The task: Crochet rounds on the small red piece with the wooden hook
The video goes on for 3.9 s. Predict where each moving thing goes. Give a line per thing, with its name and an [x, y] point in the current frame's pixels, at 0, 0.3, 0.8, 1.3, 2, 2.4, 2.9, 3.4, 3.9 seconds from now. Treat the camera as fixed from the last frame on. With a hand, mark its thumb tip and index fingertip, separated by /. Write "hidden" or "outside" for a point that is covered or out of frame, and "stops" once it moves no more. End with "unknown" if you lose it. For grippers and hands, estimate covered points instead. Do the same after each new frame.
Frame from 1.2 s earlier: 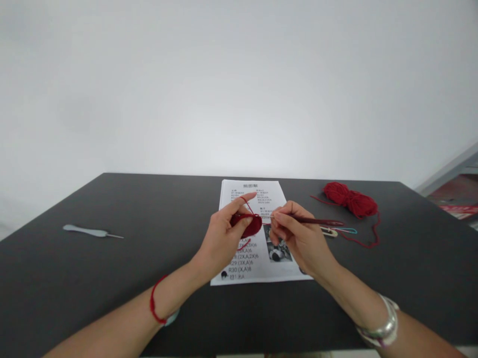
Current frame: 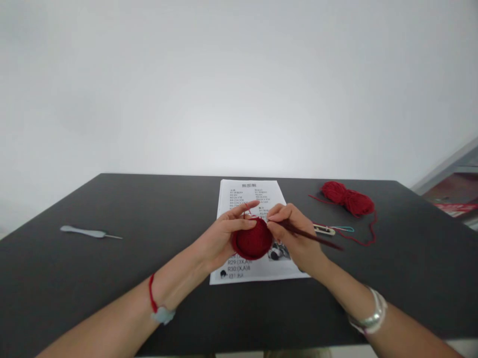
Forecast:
small red crochet piece: [252, 240] [244, 237] [234, 247] [233, 250] [252, 240] [249, 236] [251, 233] [250, 240] [252, 228]
wooden crochet hook: [300, 232] [307, 223] [309, 225] [307, 225] [295, 214] [308, 221] [304, 252] [289, 259] [286, 262]
left hand: [258, 225]/[259, 204] [250, 223]/[255, 202] [247, 235]/[259, 217] [248, 240]/[260, 225] [264, 226]/[265, 208] [260, 222]/[260, 206] [260, 220]/[257, 205] [263, 224]/[259, 202] [254, 218]/[256, 195]
right hand: [268, 224]/[274, 226] [272, 220]/[280, 220] [275, 232]/[286, 229] [279, 234]/[286, 232] [276, 213]/[281, 217] [278, 217]/[287, 223] [271, 229]/[273, 238] [262, 232]/[262, 245] [265, 237]/[262, 248]

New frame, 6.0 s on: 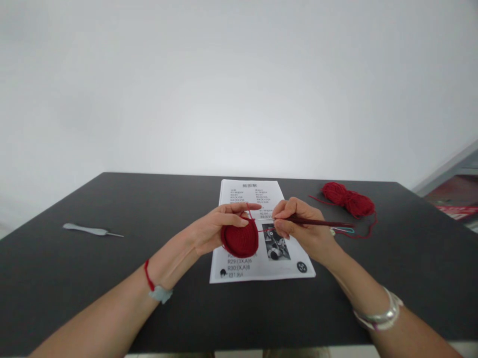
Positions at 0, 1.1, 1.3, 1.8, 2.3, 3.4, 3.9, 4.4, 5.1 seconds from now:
small red crochet piece: [240, 238] [249, 235] [250, 233] [252, 231] [251, 236] [252, 222] [250, 227] [253, 237] [246, 237]
wooden crochet hook: [309, 222] [296, 214] [303, 218] [305, 251] [290, 254] [304, 239] [308, 228] [297, 237] [307, 219]
left hand: [250, 225]/[260, 207] [261, 221]/[256, 213] [259, 220]/[259, 202] [258, 217]/[257, 200] [266, 223]/[263, 205] [255, 214]/[256, 194] [254, 215]/[257, 207] [266, 224]/[261, 199] [253, 223]/[258, 202]
right hand: [274, 222]/[281, 223] [278, 211]/[285, 217] [277, 214]/[287, 221] [271, 227]/[273, 235] [263, 230]/[262, 240] [269, 223]/[275, 226] [273, 222]/[282, 227] [265, 223]/[270, 228] [276, 218]/[285, 219]

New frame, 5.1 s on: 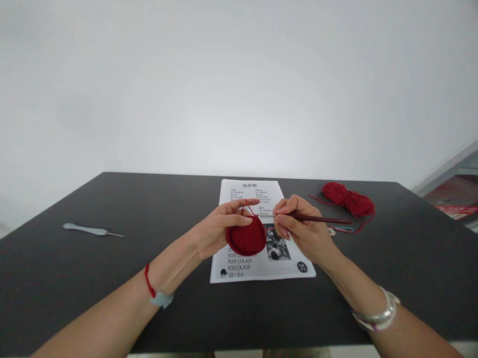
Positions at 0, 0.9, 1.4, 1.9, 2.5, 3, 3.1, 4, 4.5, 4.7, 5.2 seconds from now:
small red crochet piece: [246, 237] [252, 233] [251, 234] [252, 230] [252, 233] [252, 225] [252, 227] [254, 238] [244, 236] [242, 238] [238, 248]
wooden crochet hook: [308, 219] [295, 215] [309, 223] [307, 237] [281, 260] [305, 221] [304, 238] [283, 261] [308, 221] stops
left hand: [254, 223]/[258, 202] [260, 221]/[260, 202] [262, 222]/[260, 202] [260, 218]/[256, 201] [266, 219]/[259, 198] [256, 217]/[262, 196] [255, 218]/[260, 195] [267, 223]/[263, 199] [251, 221]/[257, 199] [252, 225]/[260, 204] [251, 235]/[262, 219]
right hand: [277, 218]/[285, 219] [274, 213]/[280, 217] [278, 218]/[287, 223] [271, 221]/[277, 230] [263, 232]/[258, 242] [274, 215]/[282, 222] [271, 223]/[277, 229] [264, 232]/[260, 240] [274, 218]/[282, 219] [273, 223]/[280, 224] [280, 231]/[288, 227]

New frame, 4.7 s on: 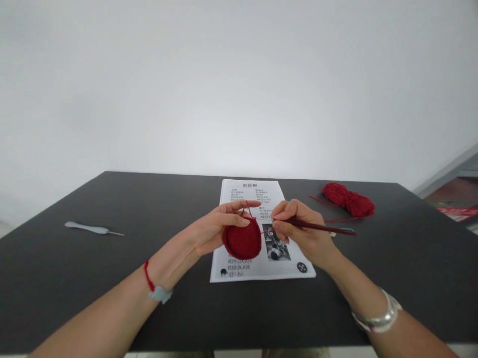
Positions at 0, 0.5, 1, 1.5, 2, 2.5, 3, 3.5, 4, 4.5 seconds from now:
small red crochet piece: [242, 239] [238, 248] [249, 229] [251, 232] [252, 230] [252, 239] [253, 226] [251, 227] [256, 239] [247, 235]
wooden crochet hook: [311, 226] [310, 223] [297, 216] [305, 223] [307, 239] [286, 254] [308, 233] [306, 241] [299, 242] [307, 226]
left hand: [252, 225]/[260, 204] [251, 236]/[262, 220] [261, 220]/[260, 204] [258, 219]/[258, 203] [259, 217]/[257, 203] [265, 226]/[263, 208] [254, 218]/[260, 195] [253, 216]/[258, 197] [267, 225]/[263, 197] [253, 220]/[258, 200]
right hand: [273, 224]/[280, 225] [280, 232]/[288, 228] [271, 211]/[278, 215] [276, 216]/[285, 223] [272, 221]/[277, 229] [263, 233]/[260, 247] [272, 220]/[278, 226] [272, 227]/[277, 233] [267, 226]/[271, 230] [271, 220]/[280, 221]

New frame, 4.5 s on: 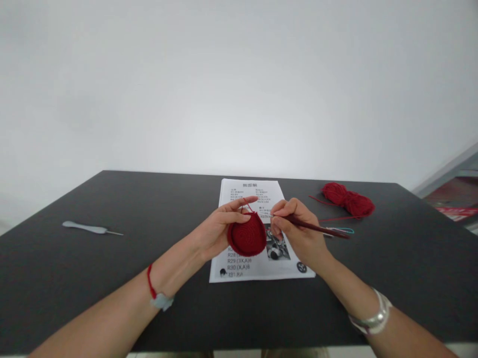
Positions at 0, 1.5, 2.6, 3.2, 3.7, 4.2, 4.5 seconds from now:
small red crochet piece: [247, 236] [249, 234] [251, 227] [252, 240] [252, 229] [251, 226] [255, 228]
wooden crochet hook: [308, 226] [297, 217] [300, 244] [288, 253] [298, 244] [300, 250] [297, 216]
left hand: [253, 220]/[258, 199] [260, 221]/[261, 203] [254, 215]/[253, 199] [263, 223]/[258, 203] [256, 215]/[253, 193] [250, 215]/[256, 195] [257, 217]/[259, 196]
right hand: [271, 220]/[281, 221] [276, 212]/[282, 216] [267, 225]/[267, 229] [263, 227]/[259, 230] [267, 224]/[266, 229] [270, 231]/[266, 238] [273, 215]/[277, 222]

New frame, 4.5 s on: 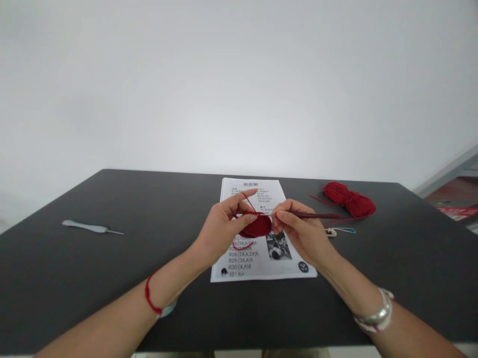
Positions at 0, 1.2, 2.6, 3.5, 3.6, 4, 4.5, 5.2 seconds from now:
small red crochet piece: [256, 227] [252, 237] [251, 233] [254, 235] [254, 238] [253, 239] [244, 237] [236, 249]
wooden crochet hook: [299, 215] [287, 215] [299, 217] [301, 228] [294, 253] [303, 237] [313, 221] [311, 217]
left hand: [258, 215]/[261, 194] [265, 222]/[261, 200] [262, 217]/[256, 191] [268, 222]/[256, 190] [268, 222]/[256, 190] [260, 222]/[260, 198] [254, 221]/[260, 197] [251, 232]/[264, 213]
right hand: [274, 213]/[278, 220] [272, 210]/[277, 222] [276, 212]/[283, 225] [267, 218]/[270, 223] [262, 227]/[262, 230] [268, 223]/[270, 226] [274, 218]/[278, 219] [285, 224]/[287, 225]

